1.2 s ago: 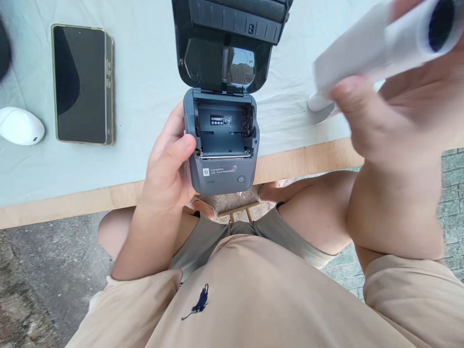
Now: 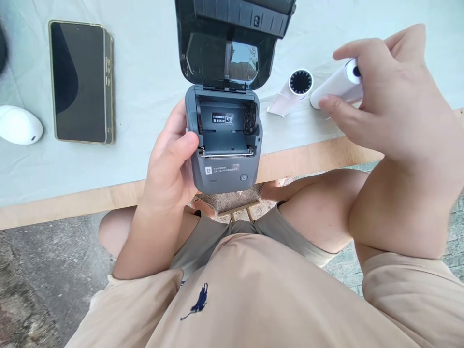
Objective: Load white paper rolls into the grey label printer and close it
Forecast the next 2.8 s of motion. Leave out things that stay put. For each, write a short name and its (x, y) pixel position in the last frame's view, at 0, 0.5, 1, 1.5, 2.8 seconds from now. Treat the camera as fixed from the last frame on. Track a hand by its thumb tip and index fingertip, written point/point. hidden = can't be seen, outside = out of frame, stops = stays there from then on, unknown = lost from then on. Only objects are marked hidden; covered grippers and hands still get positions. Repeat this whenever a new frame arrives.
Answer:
thick white paper roll with narrow black core: (338, 86) (313, 96) (276, 110) (219, 133) (233, 151)
left hand: (174, 138)/(208, 96) (179, 138)/(210, 97) (184, 137)/(207, 100) (194, 141)/(208, 104) (233, 175)/(166, 68)

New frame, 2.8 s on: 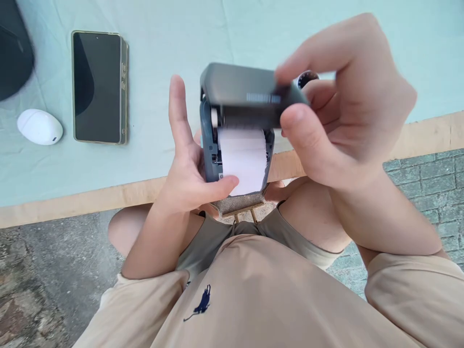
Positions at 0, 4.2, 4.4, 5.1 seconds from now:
thick white paper roll with narrow black core: (243, 150) (361, 59) stops
left hand: (242, 174)/(179, 71) (200, 142)/(224, 108) (202, 142)/(224, 107) (207, 137)/(226, 107)
right hand: (274, 121)/(256, 113) (310, 93)/(329, 23) (280, 117)/(280, 65) unknown

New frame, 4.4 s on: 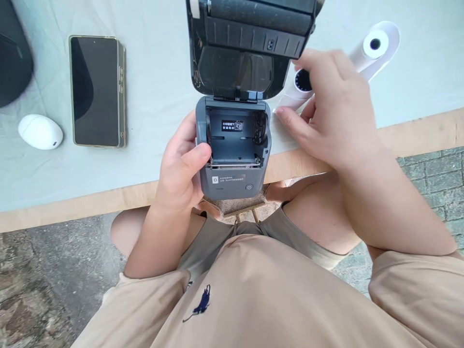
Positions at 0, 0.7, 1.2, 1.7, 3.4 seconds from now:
thin white label roll with wide black core: (297, 88) (389, 63) (249, 133) (246, 134) (240, 155)
left hand: (198, 145)/(221, 108) (204, 140)/(223, 109) (194, 140)/(224, 123) (203, 153)/(222, 111) (232, 197)/(215, 103)

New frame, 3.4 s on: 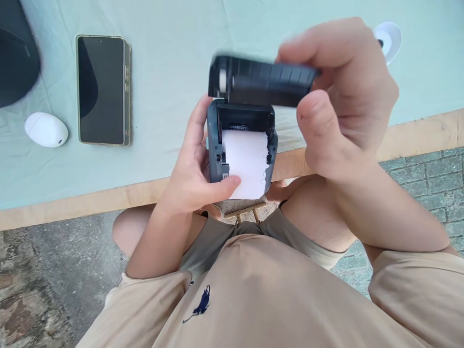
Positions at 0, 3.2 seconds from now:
grey label printer: (242, 130) (242, 117)
thin white label roll with wide black core: (245, 153) (400, 76)
left hand: (237, 194)/(221, 100) (200, 117)/(227, 99)

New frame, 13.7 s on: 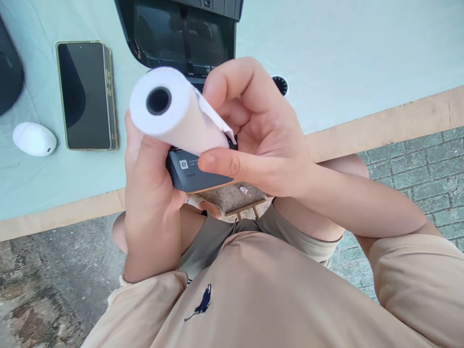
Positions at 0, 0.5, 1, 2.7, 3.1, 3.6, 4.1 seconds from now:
grey label printer: (197, 121) (200, 116) (202, 112) (212, 116) (206, 124) (206, 129) (207, 128)
thick white paper roll with narrow black core: hidden (204, 150) (203, 122) (220, 144) (219, 158) (217, 170) (218, 170)

